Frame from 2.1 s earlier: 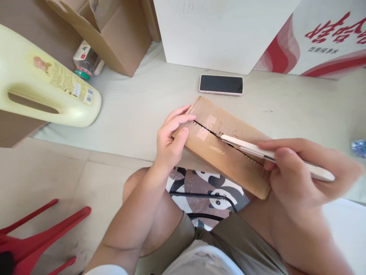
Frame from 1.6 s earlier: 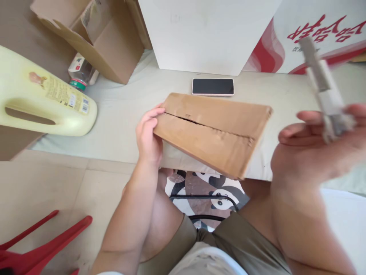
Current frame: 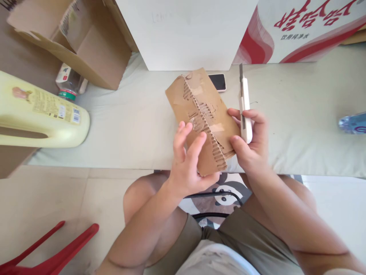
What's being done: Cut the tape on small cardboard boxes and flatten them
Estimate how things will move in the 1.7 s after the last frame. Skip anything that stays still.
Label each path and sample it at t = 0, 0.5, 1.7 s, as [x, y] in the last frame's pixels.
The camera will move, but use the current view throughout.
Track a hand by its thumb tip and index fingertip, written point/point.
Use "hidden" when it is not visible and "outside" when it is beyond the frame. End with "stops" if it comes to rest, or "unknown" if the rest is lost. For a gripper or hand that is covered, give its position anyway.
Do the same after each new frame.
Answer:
small brown cardboard box: [201, 118] [173, 108] [195, 116]
white utility knife: [245, 105] [250, 105] [254, 107]
left hand: [223, 175]/[207, 134] [151, 134]/[155, 124] [151, 121]/[158, 117]
right hand: [229, 137]/[237, 115] [238, 122]/[240, 113] [215, 156]/[216, 156]

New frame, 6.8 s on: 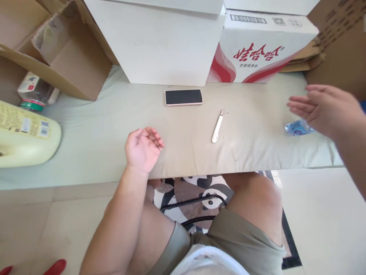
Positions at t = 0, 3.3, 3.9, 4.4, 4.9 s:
small cardboard box with yellowish tape: [57, 57] [61, 51] [165, 137] [188, 143] [190, 141]
left hand: [141, 128]/[152, 133] [104, 131]/[109, 135] [56, 143]/[93, 125] [142, 128]/[145, 120] [149, 123]/[158, 118]
right hand: [305, 92]/[308, 88] [68, 84]/[55, 61] [179, 147]/[185, 118] [238, 144]/[215, 140] [222, 146]/[216, 147]

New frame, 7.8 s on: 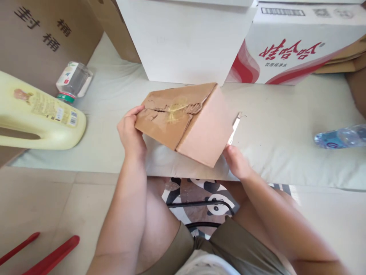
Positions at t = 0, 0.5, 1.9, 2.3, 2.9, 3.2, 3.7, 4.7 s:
white utility knife: [234, 130] hidden [234, 129] [274, 125] [244, 161] [240, 165] [242, 165] [236, 166]
small cardboard box with yellowish tape: [186, 122] [211, 116] [200, 146] [209, 149] stops
left hand: [133, 113]/[143, 109] [170, 117]/[181, 134] [173, 124]/[169, 110] [181, 125]/[176, 111] [185, 127]/[182, 113] stops
right hand: [227, 146]/[206, 145] [228, 158]/[231, 129] [229, 144]/[228, 141] [303, 143]/[272, 137] [244, 170]/[239, 165] [241, 169]/[233, 171] [244, 171]/[236, 172] [239, 170]/[233, 176]

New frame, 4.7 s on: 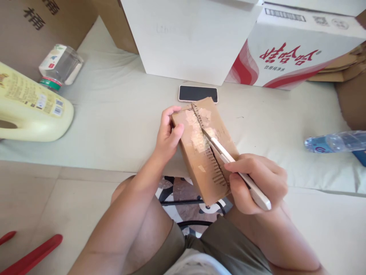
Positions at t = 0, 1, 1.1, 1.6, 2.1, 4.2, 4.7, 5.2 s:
white utility knife: [234, 167] [247, 180] [247, 180] [251, 180] [291, 147] hidden hidden hidden
small cardboard box with yellowish tape: [206, 150] [206, 149] [207, 149] [207, 150] [209, 150] [203, 136] [202, 140] [203, 130]
right hand: [236, 171]/[230, 177] [243, 179]/[238, 185] [243, 180]/[239, 186] [244, 180]/[241, 187] [301, 159]/[298, 171] [245, 142]/[237, 149] unknown

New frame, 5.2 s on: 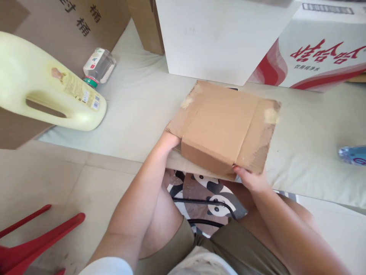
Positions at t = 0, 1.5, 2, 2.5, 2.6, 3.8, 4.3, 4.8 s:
small cardboard box with yellowish tape: [223, 128] [221, 134] [219, 136] [220, 141] [218, 142] [217, 117] [298, 90] outside
right hand: [233, 158]/[233, 158] [266, 145]/[258, 149] [265, 147]/[253, 140] [270, 145]/[248, 143] [270, 146]/[248, 145] [259, 146]/[253, 152] unknown

